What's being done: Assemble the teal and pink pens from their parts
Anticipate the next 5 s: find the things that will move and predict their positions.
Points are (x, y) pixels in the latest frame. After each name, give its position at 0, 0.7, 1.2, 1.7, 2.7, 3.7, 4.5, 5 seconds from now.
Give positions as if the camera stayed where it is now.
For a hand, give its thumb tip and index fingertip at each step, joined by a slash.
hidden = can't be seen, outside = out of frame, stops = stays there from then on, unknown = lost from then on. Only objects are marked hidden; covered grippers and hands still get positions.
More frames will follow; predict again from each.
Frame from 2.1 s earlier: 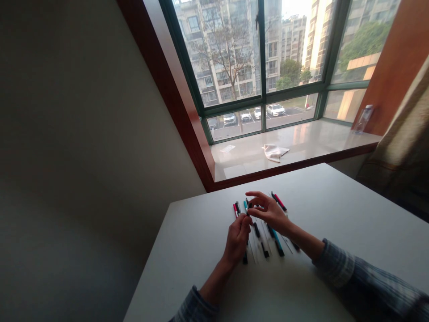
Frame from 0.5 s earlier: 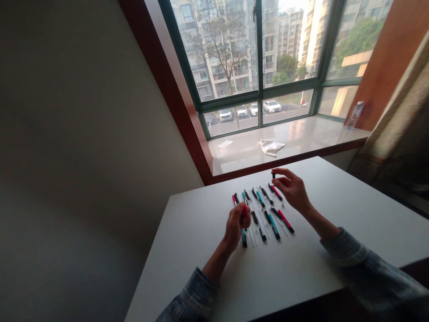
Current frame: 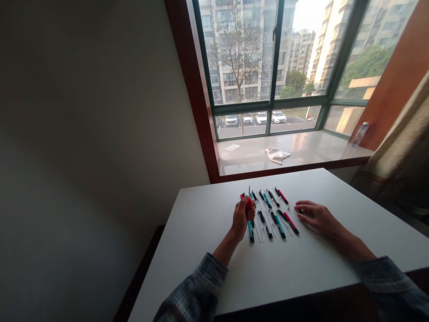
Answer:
pink pen barrel: (249, 203) (249, 205) (259, 207) (256, 208) (241, 197) (246, 199) (261, 209) (261, 199)
thin ink refill: (249, 191) (250, 191) (269, 192) (288, 192) (291, 218) hidden hidden hidden
left hand: (248, 195)/(252, 209) (249, 195)/(253, 209) (259, 202)/(262, 213) (266, 206)/(264, 214) (254, 197)/(253, 200) (257, 199)/(256, 202) (275, 212)/(274, 215) (267, 203)/(269, 198)
right hand: (299, 215)/(294, 210) (299, 217)/(293, 197) (262, 206)/(260, 202) (286, 196)/(282, 191) (285, 220)/(286, 216) (298, 224)/(295, 224) (277, 220)/(273, 210) (295, 212)/(289, 200)

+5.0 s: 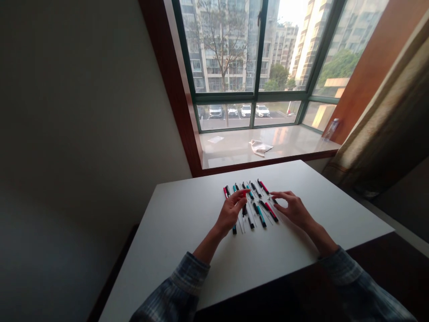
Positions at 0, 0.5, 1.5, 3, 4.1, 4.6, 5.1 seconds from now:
pink pen barrel: (243, 193) (247, 204) (292, 198) (264, 214) (282, 210) (280, 208) (278, 207)
left hand: (249, 197)/(251, 191) (247, 196)/(243, 195) (254, 204)/(251, 204) (265, 218)/(262, 215) (222, 187)/(222, 187) (217, 188)/(217, 187) (220, 193)/(222, 187)
right hand: (276, 203)/(270, 193) (250, 219)/(253, 210) (294, 204)/(292, 198) (260, 216)/(258, 213) (277, 204)/(270, 199) (235, 192)/(225, 181) (234, 188)/(225, 180)

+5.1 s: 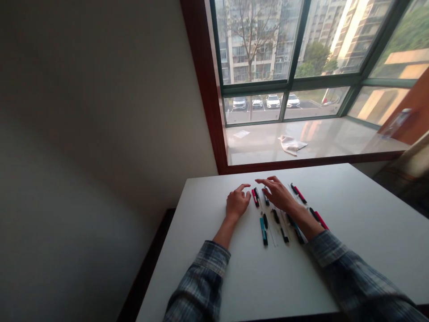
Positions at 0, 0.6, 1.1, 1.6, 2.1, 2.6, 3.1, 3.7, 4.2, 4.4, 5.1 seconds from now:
black pen grip: (257, 193) (257, 193) (257, 193) (257, 193) (255, 191) (251, 187) (243, 184) (247, 187) (249, 188) stops
left hand: (248, 193)/(251, 187) (245, 192)/(249, 186) (243, 191)/(247, 184) (244, 191)/(248, 185) (245, 190)/(247, 185) (250, 184)/(252, 186) (245, 185)/(246, 182) (251, 189)/(251, 187) (252, 190)/(253, 189) (253, 191)/(255, 189) (256, 192)/(256, 190)
right hand: (264, 189)/(254, 179) (260, 193)/(250, 182) (256, 196)/(248, 186) (255, 197)/(247, 188) (256, 197)/(248, 187) (252, 192)/(248, 181) (254, 185)/(255, 186) (257, 185)/(256, 185) (257, 187)/(257, 190) (256, 189)/(256, 189) (257, 189)/(260, 194)

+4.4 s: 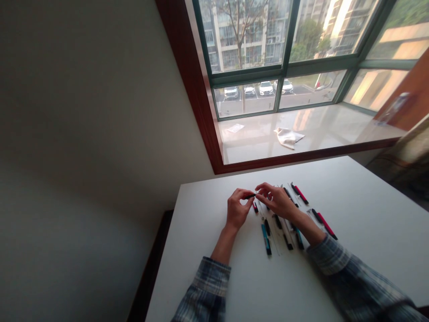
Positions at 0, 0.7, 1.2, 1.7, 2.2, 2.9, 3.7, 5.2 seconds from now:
pink pen barrel: (255, 207) (255, 207) (255, 207) (255, 207) (251, 205) (240, 202) (235, 206) (239, 207)
black pen grip: (249, 196) (251, 197) (251, 195) (238, 186) (236, 187) (238, 185) (238, 187) (244, 191)
thin ink refill: (259, 204) (259, 204) (259, 204) (259, 204) (259, 204) (259, 204) (259, 198) (244, 181)
left hand: (254, 197)/(255, 195) (256, 198)/(257, 196) (256, 196)/(253, 192) (242, 188)/(241, 184) (241, 190)/(237, 186) (242, 191)/(239, 186) (241, 192)/(238, 187) (247, 196)/(246, 189)
right hand: (257, 195)/(257, 195) (257, 195)/(261, 199) (257, 193)/(260, 204) (265, 194)/(261, 193) (251, 199)/(249, 194) (249, 190)/(250, 188) (258, 193)/(260, 193) (247, 169)/(248, 162)

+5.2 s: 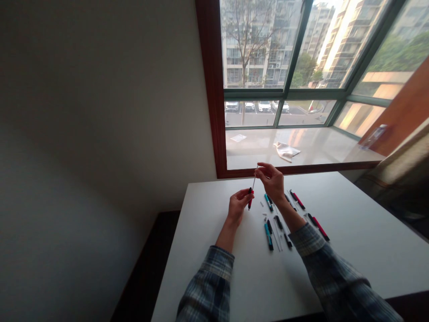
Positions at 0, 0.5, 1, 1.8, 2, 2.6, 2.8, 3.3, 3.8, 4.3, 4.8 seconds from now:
pink pen barrel: (250, 200) (250, 200) (248, 196) (253, 201) (254, 198) (256, 202) (256, 201) (254, 198) (258, 199) (252, 196) (244, 193)
black pen grip: (250, 191) (249, 191) (246, 188) (256, 195) (257, 195) (258, 195) (260, 197) (253, 192) (255, 193) (246, 188) (236, 184)
thin ink refill: (255, 179) (254, 183) (248, 185) (260, 191) (262, 192) (263, 192) (265, 194) (276, 183) (264, 197) (261, 193) (254, 187)
left hand: (255, 194)/(252, 189) (255, 193)/(252, 189) (250, 191)/(248, 188) (260, 198)/(258, 194) (262, 198)/(259, 195) (262, 198)/(261, 195) (265, 200)/(263, 197) (258, 195)/(255, 191) (260, 196)/(258, 194) (250, 192)/(249, 189) (241, 187)/(239, 185)
right hand: (257, 170)/(257, 164) (256, 176)/(256, 170) (262, 201)/(260, 196) (275, 190)/(274, 189) (274, 190)/(274, 188) (267, 197)/(262, 193) (266, 197)/(263, 195) (286, 181)/(285, 179) (269, 196)/(266, 195) (271, 193)/(266, 188) (267, 204)/(267, 205)

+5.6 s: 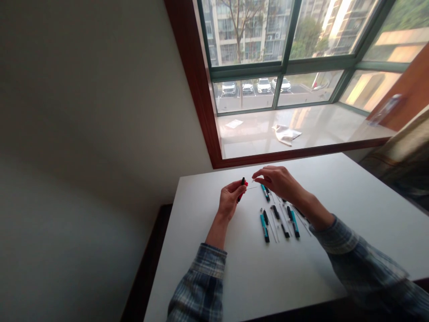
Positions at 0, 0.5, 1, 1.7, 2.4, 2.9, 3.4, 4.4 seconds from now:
pink pen barrel: (243, 191) (242, 191) (228, 186) (183, 189) (211, 191) (247, 193) (248, 193) (195, 186)
black pen grip: (243, 182) (240, 182) (220, 177) (168, 185) (208, 181) (246, 188) (247, 188) (184, 179)
thin ink refill: (253, 188) (251, 187) (241, 179) (195, 177) hidden hidden hidden hidden
small metal spring: (253, 181) hidden hidden (210, 213) (236, 200) (254, 187) (254, 187) (210, 186)
left hand: (247, 186)/(245, 180) (245, 186)/(243, 180) (225, 182)/(224, 177) (175, 184)/(173, 183) (213, 184)/(208, 180) (252, 193)/(248, 186) (252, 193)/(249, 187) (191, 180)/(188, 180)
right hand: (254, 180)/(251, 180) (253, 178)/(251, 176) (256, 186)/(255, 187) (222, 219)/(219, 206) (235, 200)/(235, 201) (255, 185)/(255, 189) (255, 183)/(256, 190) (235, 188)/(234, 187)

